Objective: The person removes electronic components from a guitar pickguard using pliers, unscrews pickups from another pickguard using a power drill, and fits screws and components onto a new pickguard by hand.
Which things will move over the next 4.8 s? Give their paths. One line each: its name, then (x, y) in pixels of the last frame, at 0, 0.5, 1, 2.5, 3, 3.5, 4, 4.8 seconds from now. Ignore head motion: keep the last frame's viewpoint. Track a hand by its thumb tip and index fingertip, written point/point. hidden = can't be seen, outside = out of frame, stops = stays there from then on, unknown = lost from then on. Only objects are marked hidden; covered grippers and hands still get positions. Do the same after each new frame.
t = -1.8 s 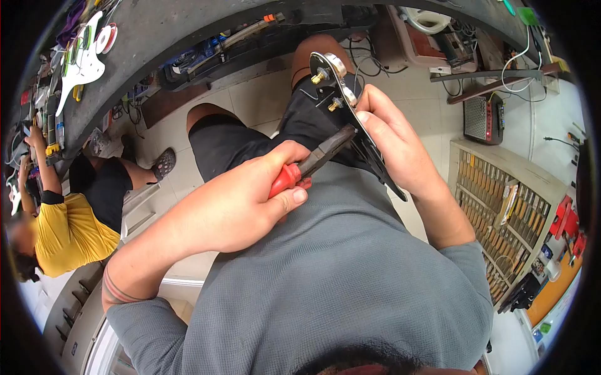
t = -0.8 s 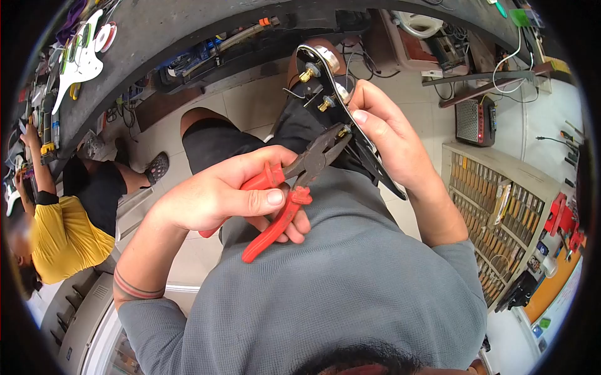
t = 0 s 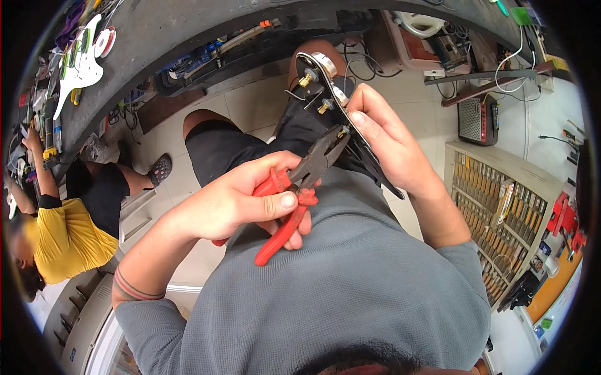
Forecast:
red-handled pliers: (295, 184) (294, 181) (293, 176) (301, 197) (302, 200) (294, 198) (294, 191) (289, 195)
black pickguard with potentiometers: (353, 133) (351, 132) (349, 132) (363, 147) (362, 150) (354, 152) (358, 144) (352, 151)
left hand: (303, 195)/(312, 186) (303, 191)/(307, 187) (299, 192)/(298, 173) (295, 201)/(321, 199) (303, 203)/(323, 203) (306, 208)/(310, 205) (298, 197)/(313, 193) (295, 204)/(310, 196)
right hand: (348, 115)/(353, 127) (343, 114)/(350, 127) (343, 115)/(350, 126) (359, 129)/(364, 138) (355, 131)/(360, 140) (350, 136)/(359, 141) (351, 124)/(359, 133) (342, 129)/(335, 138)

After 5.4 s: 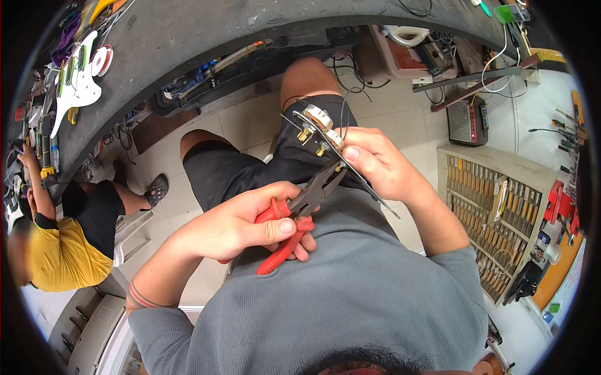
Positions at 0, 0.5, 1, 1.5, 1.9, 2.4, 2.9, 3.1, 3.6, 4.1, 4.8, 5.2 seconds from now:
red-handled pliers: (294, 212) (292, 216) (293, 214) (295, 210) (282, 216) (272, 212) (271, 214) (274, 219) (281, 224) (277, 225) (276, 213) (276, 209)
black pickguard with potentiometers: (347, 165) (346, 169) (346, 168) (348, 166) (358, 163) (350, 176) (351, 188) (356, 190) (356, 184) (351, 184) (343, 180) (351, 175)
left hand: (300, 223)/(313, 210) (298, 221)/(309, 214) (305, 223)/(310, 218) (308, 224)/(305, 215) (282, 232)/(297, 213) (273, 227)/(291, 208) (269, 231)/(288, 210) (272, 236)/(289, 214) (287, 239)/(297, 219) (290, 238)/(295, 220) (288, 228)/(288, 209) (284, 231)/(286, 202)
right hand: (340, 148)/(346, 162) (341, 154)/(343, 166) (341, 151)/(345, 166) (344, 149)/(346, 163) (355, 145)/(350, 155) (343, 164)/(348, 161) (351, 177)/(337, 145) (353, 174)/(339, 148) (345, 162)/(340, 148) (336, 162)/(329, 150) (331, 153)/(329, 148) (346, 146)/(343, 136)

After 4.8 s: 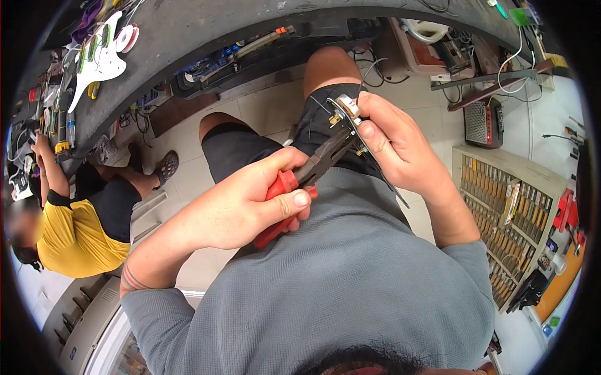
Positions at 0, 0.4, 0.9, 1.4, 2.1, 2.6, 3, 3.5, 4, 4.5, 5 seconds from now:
red-handled pliers: (300, 181) (301, 175) (292, 188) (291, 187) (297, 203) (295, 217) (292, 206) outside outside outside outside
black pickguard with potentiometers: (367, 152) (375, 147) (389, 154) (379, 156) (382, 168) (364, 169) (360, 160) (378, 125) (374, 102) (255, 167) (226, 258)
left hand: (312, 195)/(311, 180) (307, 196)/(310, 172) (293, 216)/(310, 185) (284, 209)/(308, 188) (275, 214)/(319, 212) (271, 222)/(316, 224) (261, 211)/(312, 209) outside unknown
right hand: (357, 125)/(355, 121) (371, 118)/(367, 111) (384, 121)/(361, 104) (370, 114)/(334, 94) (374, 137)/(342, 116) (363, 153)/(321, 135) (357, 134)/(322, 118) (428, 59)/(395, 50) (413, 38)/(383, 36) (178, 87)/(186, 65) (155, 252)/(123, 214)

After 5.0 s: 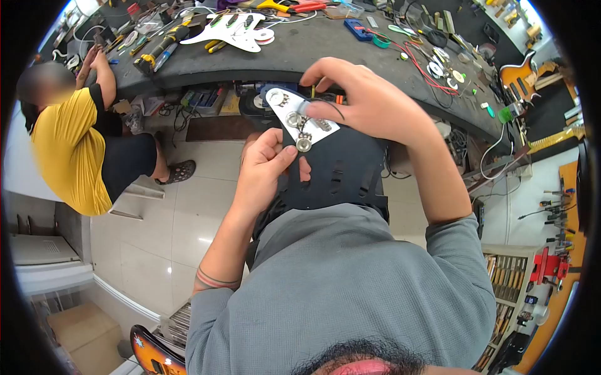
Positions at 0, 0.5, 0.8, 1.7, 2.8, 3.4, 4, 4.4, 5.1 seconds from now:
black pickguard with potentiometers: (329, 159) (326, 150) (344, 136) (332, 133) (325, 77) (334, 71) (336, 61) stops
left hand: (295, 145)/(299, 143) (290, 130)/(293, 130) (325, 101)/(327, 105) (338, 94)/(336, 102) (354, 42)/(359, 45) (353, 45)/(360, 48) (317, 48)/(326, 41) (315, 53)/(318, 43) (313, 54)/(318, 45)
right hand: (315, 109)/(313, 82) (391, 116)/(387, 102) (380, 124)/(392, 104) (379, 95)/(369, 95) (425, 58)/(425, 61) (429, 76)/(428, 71) (382, 66)/(385, 59) (376, 66)/(380, 58) (379, 56)/(380, 51)

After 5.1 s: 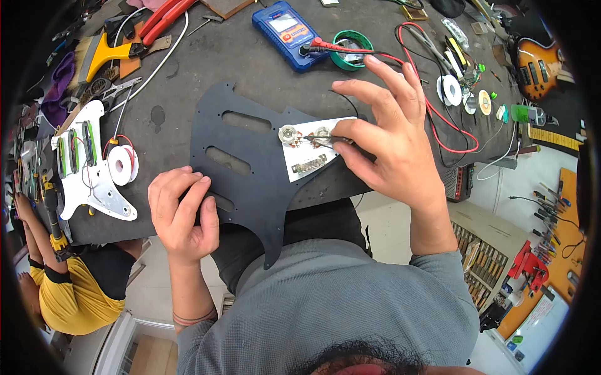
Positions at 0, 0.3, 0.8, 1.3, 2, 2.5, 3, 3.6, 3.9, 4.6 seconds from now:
right hand: (348, 141)/(351, 136) (341, 131)/(346, 125) (341, 161)/(344, 149) (385, 133)/(384, 121) (363, 136)/(367, 134) (399, 183)/(397, 180) (352, 258)/(350, 254) (275, 240)/(277, 233) (260, 230)/(263, 223) (283, 250)/(286, 238)

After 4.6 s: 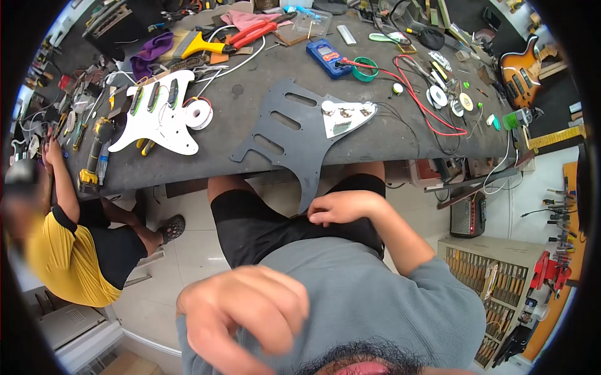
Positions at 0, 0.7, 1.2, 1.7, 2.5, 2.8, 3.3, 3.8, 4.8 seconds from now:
left hand: (252, 369)/(265, 373) (258, 252)/(255, 244) (250, 235)/(247, 224) (247, 235)/(244, 223) (246, 234)/(244, 223) (249, 231)/(246, 220) (223, 219)/(222, 213) unknown
right hand: (312, 220)/(314, 218) (386, 122)/(388, 114) (383, 109)/(372, 95) (371, 79)/(369, 74) (386, 113)/(380, 105) (393, 119)/(388, 106) (372, 121)/(363, 114) (168, 117)/(159, 113) (191, 126)/(181, 124)

